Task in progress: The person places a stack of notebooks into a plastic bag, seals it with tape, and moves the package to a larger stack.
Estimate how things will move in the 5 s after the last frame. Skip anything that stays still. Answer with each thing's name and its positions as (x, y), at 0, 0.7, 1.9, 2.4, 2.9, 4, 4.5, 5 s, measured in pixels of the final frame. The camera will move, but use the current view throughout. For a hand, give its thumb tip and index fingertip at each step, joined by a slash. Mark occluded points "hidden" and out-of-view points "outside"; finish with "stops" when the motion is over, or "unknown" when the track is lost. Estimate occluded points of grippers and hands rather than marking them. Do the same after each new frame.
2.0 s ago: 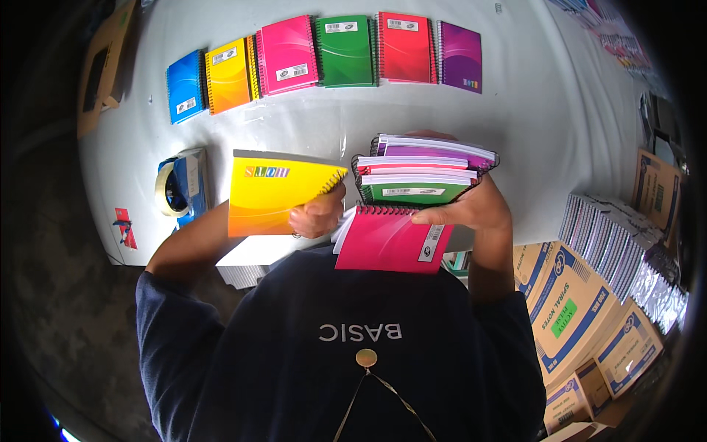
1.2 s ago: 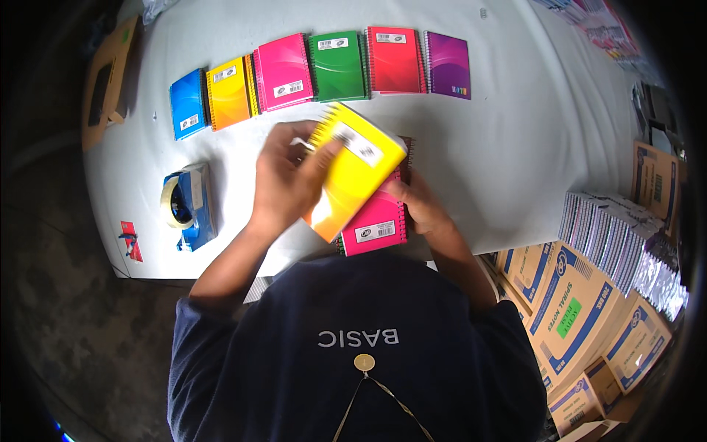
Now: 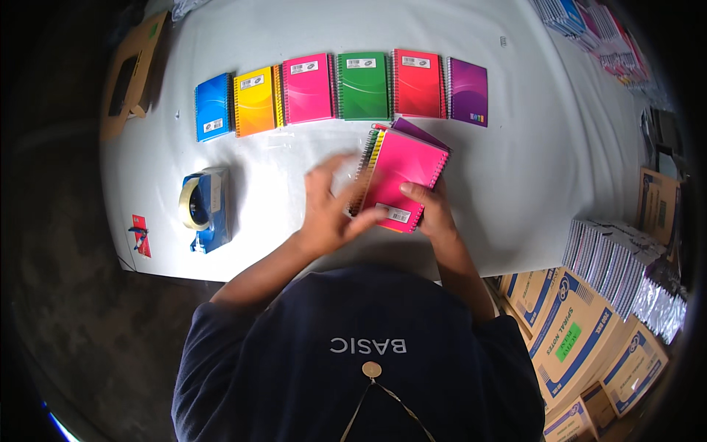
stack of spiral notebooks: (402, 177) (380, 184) (400, 178) (395, 171) (397, 172) (378, 187) (386, 185) (396, 173)
pink spiral notebook: (309, 87) (309, 87) (309, 87) (307, 84) (282, 65) hidden hidden (397, 177)
left hand: (378, 209)/(369, 164) (373, 196)/(363, 157) (310, 109)/(299, 81) (305, 117)/(304, 94) (265, 87)/(271, 85) (375, 209)/(363, 160) (373, 209)/(363, 157) (219, 98)/(207, 95)
right hand: (405, 184)/(400, 155) (373, 188)/(385, 162) (420, 173)/(402, 163) (413, 164)/(400, 152) (417, 162)/(402, 155) (373, 218)/(404, 151) (373, 204)/(393, 157) (409, 162)/(399, 152)

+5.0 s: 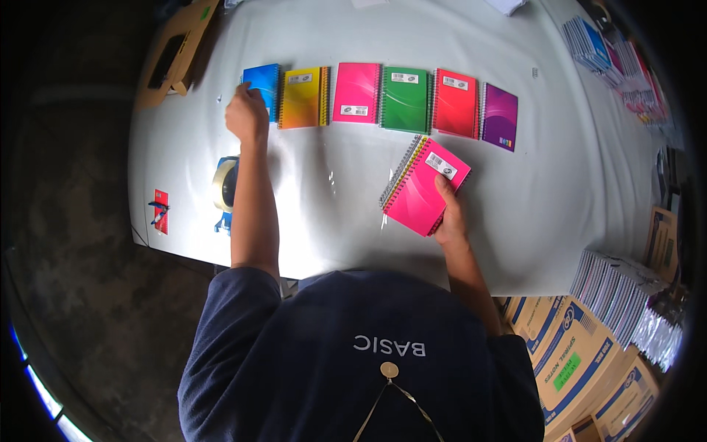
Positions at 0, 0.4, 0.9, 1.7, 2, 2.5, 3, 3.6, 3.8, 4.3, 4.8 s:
stack of spiral notebooks: (425, 186) (424, 196) (413, 216) (401, 209) (377, 218) (381, 219) (380, 214) (375, 219) (375, 219) (381, 224) (381, 224)
pink spiral notebook: (429, 188) (427, 193) (396, 185) hidden hidden hidden hidden hidden hidden hidden hidden
blue spiral notebook: (261, 91) (251, 86) (419, 231) (388, 223) (379, 221) (383, 221) (382, 217) (376, 222) (375, 222) (382, 226) (382, 226)
left hand: (262, 91)/(250, 86) (251, 87)/(243, 87) (398, 225)/(389, 179) (387, 222)/(380, 182) (378, 229)/(364, 214) (381, 228)/(363, 220) (383, 220)/(349, 222) (363, 209)/(351, 165) (362, 210)/(352, 166) (329, 204)/(317, 183) (342, 216)/(337, 217)
right hand: (439, 176)/(430, 166) (440, 184)/(431, 170) (410, 221)/(416, 198) (382, 228)/(417, 191) (378, 210)/(399, 208) (382, 209)/(405, 210) (381, 200)/(408, 205) (394, 210)/(417, 183) (392, 209)/(415, 183) (442, 229)/(454, 215) (439, 227)/(447, 220)

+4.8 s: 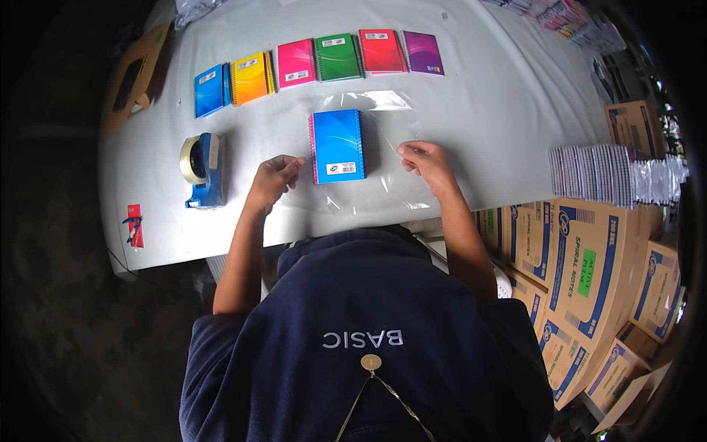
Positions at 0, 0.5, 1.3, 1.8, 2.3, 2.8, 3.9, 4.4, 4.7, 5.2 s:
stack of spiral notebooks: (337, 147) (337, 147) (337, 147) (337, 147) (337, 147) (337, 147) (343, 145) (334, 127) stops
clear plastic wrap: (351, 152) (354, 152) (348, 153) (347, 155) (346, 153) (344, 151) (343, 147) (334, 127) stops
left hand: (305, 160)/(302, 168) (340, 154)/(334, 155) (341, 82)/(318, 50) (342, 155)/(333, 118) (205, 194)/(183, 192) (176, 217)/(188, 218) (336, 133)/(311, 112) (327, 142)/(317, 116) (358, 167)/(308, 109) (333, 112)/(334, 108)
right hand: (398, 149)/(406, 149) (359, 147)/(362, 153) (346, 154)/(353, 151) (341, 152)/(347, 153) (353, 159)/(356, 158) (351, 162)/(340, 119) (346, 139)/(363, 108) (341, 117)/(355, 94) (332, 151)/(343, 116) (337, 150)/(325, 130)

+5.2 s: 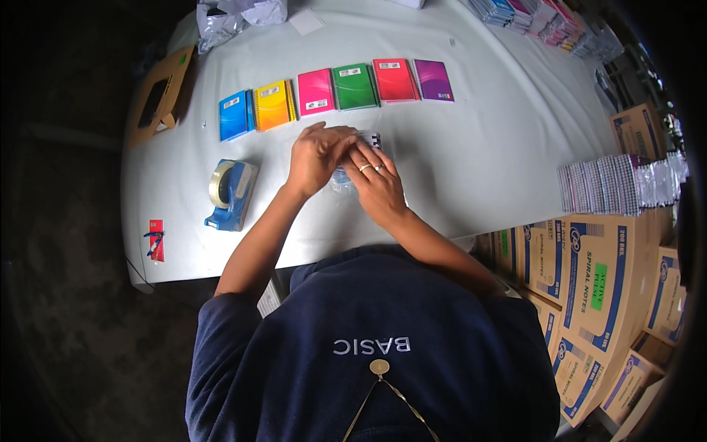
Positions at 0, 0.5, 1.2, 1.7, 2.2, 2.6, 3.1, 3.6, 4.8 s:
stack of spiral notebooks: (356, 152) (350, 154) (347, 154) (349, 150) (347, 155) (337, 152) (335, 154) (337, 152) (340, 149)
blue spiral notebook: hidden (349, 177) (347, 172) (344, 170) (341, 168) (338, 166) hidden hidden hidden
clear plastic wrap: (356, 155) (350, 159) (347, 158) (349, 150) (347, 155) (330, 155) (336, 154) (337, 151) (340, 149)
left hand: (352, 140)/(353, 136) (311, 177)/(314, 159) (219, 234)/(233, 235) (319, 151)/(341, 170) (348, 173)/(347, 194) (342, 182)/(331, 165) (303, 146)/(288, 113) (339, 179)/(296, 138) (337, 147)/(340, 139)
right hand: (356, 176)/(345, 157) (360, 165)/(366, 137) (361, 164)/(364, 145) (359, 168)/(361, 149) (364, 173)/(347, 156) (359, 162)/(365, 102) (390, 119)/(377, 94) (327, 170)/(358, 126) (344, 174)/(334, 157)

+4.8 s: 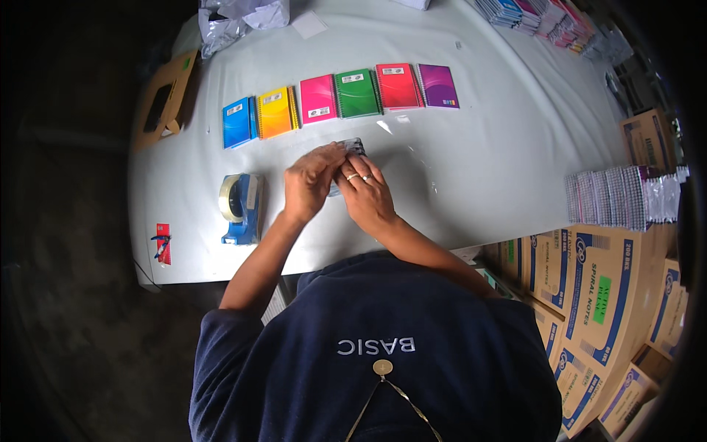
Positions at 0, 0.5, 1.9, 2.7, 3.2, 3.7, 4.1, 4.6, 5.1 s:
stack of spiral notebooks: (340, 161) (335, 164) (337, 164) (344, 161) (666, 161) hidden hidden hidden hidden
clear plastic wrap: (340, 161) (335, 164) (337, 164) (344, 161) (666, 160) hidden hidden hidden hidden
left hand: (338, 159)/(340, 151) (332, 193)/(335, 194) (334, 172)/(343, 194) (329, 191)/(302, 174) (334, 196)/(305, 176) stops
right hand: (345, 185)/(335, 168) (350, 178)/(354, 146) (345, 182)/(343, 159) (336, 175)/(332, 131) unknown

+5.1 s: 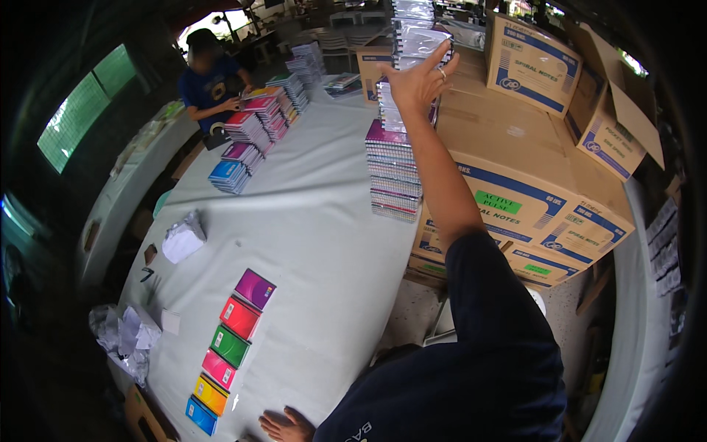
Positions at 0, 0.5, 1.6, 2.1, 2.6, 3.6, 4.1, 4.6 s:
stack of spiral notebooks: (423, 51) (398, 52) (403, 51) (407, 49) (423, 60) stops
clear plastic wrap: (423, 51) (398, 52) (403, 51) (407, 49) (423, 60) stops
left hand: (288, 408)/(265, 414) (289, 407)/(265, 415) (288, 407)/(265, 415) (289, 408)/(265, 416) (289, 408)/(266, 415) (293, 405)/(268, 412) outside (279, 413)/(258, 410)
right hand: (378, 63)/(444, 41) (368, 71)/(412, 44) (365, 69)/(424, 41) (393, 67)/(448, 49) (400, 63)/(460, 43) (307, 390)/(286, 362) (323, 394)/(302, 370) (289, 346)/(283, 343)

